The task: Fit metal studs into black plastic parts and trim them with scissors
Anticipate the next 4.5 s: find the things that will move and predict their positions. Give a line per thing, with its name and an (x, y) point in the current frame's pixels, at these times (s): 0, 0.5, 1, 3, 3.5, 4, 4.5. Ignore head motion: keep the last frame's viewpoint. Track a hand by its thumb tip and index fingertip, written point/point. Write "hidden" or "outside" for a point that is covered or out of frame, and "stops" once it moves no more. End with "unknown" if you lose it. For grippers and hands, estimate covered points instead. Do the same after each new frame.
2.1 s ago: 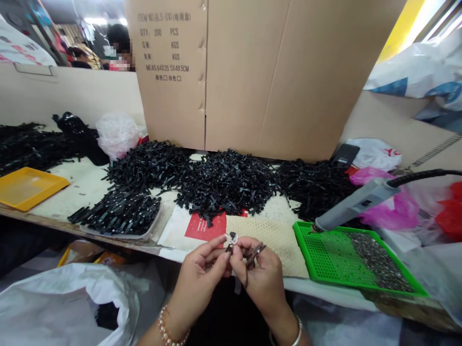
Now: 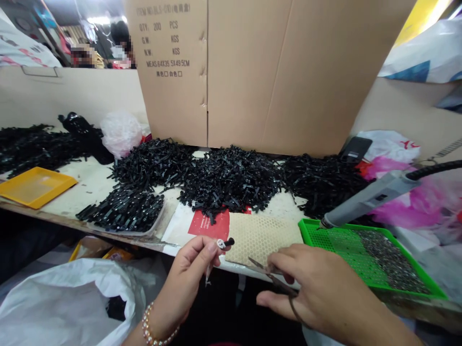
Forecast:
small metal scissors: (277, 282) (277, 303) (272, 289) hidden hidden hidden (235, 279)
black plastic strip part: (228, 243) (234, 265) (236, 267) hidden hidden hidden (211, 232)
short white string: (220, 245) (225, 260) (232, 265) hidden hidden hidden (205, 234)
left hand: (215, 243)/(217, 258) (222, 250)/(225, 261) (230, 257)/(233, 259) unknown
right hand: (261, 300)/(279, 285) outside/(290, 330) (272, 343)/(286, 325) unknown

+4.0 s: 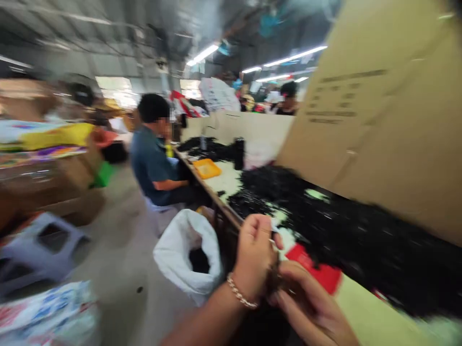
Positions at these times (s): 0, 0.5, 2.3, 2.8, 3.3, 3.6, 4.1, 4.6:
small metal scissors: hidden (383, 328) hidden (309, 260) (336, 301) (330, 298) (334, 309) (333, 314)
black plastic strip part: hidden (357, 268) hidden (276, 224) (324, 248) (323, 251) (337, 265) (340, 271)
short white string: hidden (348, 265) hidden (276, 236) (319, 260) (315, 262) (320, 270) (322, 273)
left hand: (273, 215)/(272, 228) (346, 251)/(338, 260) unknown

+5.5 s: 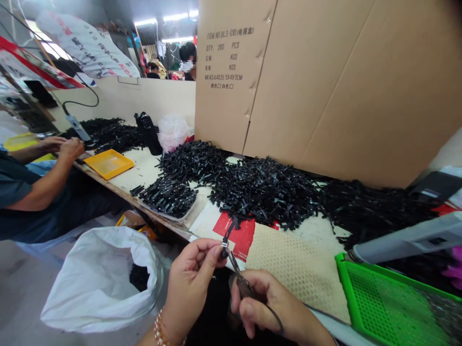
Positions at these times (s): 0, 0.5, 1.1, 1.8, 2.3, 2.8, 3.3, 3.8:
small metal scissors: (242, 283) (241, 283) (241, 284) (244, 279) (250, 276) (279, 249) (328, 261) (319, 245)
black plastic strip part: (228, 234) (233, 234) (237, 235) (245, 237) (259, 247) (245, 265) (281, 268) (286, 253)
short white string: (224, 246) (225, 248) (228, 250) (234, 251) (241, 260) (234, 274) (207, 318) hidden
left hand: (219, 249)/(220, 247) (221, 251)/(222, 250) (225, 253)/(224, 258) (233, 258)/(233, 262) (240, 262)/(239, 265) (233, 269)/(230, 274) (229, 290)/(221, 283) (194, 264)/(196, 267)
right hand: (239, 308)/(235, 310) (235, 308)/(233, 310) (233, 307)/(229, 306) (230, 305)/(241, 299) (235, 299)/(249, 299) (254, 252)/(251, 257) (299, 255)/(286, 252) (295, 244)/(293, 246)

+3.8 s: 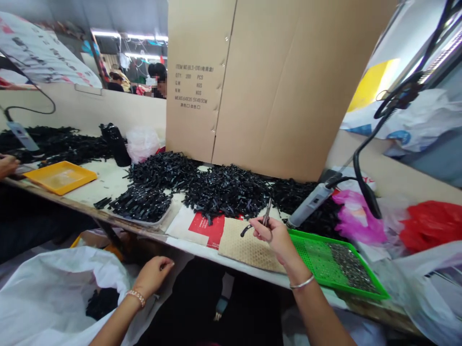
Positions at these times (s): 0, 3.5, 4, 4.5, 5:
small metal scissors: (266, 218) (257, 235) hidden hidden hidden
right hand: (251, 221)/(251, 225) (258, 244)/(260, 245) unknown

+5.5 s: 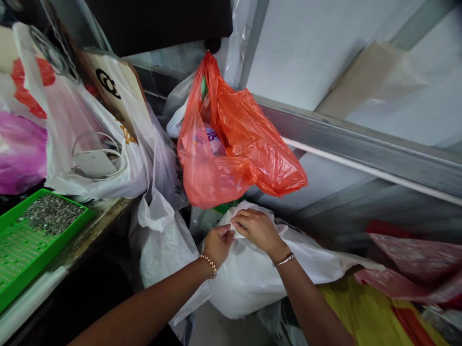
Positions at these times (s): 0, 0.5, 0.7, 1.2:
left hand: (239, 233)/(240, 232) (238, 234)/(238, 232) (239, 231)/(239, 229) (238, 225)/(251, 242)
right hand: (235, 223)/(233, 226) (236, 221)/(234, 222) (243, 211)/(243, 211) (202, 329)/(199, 337)

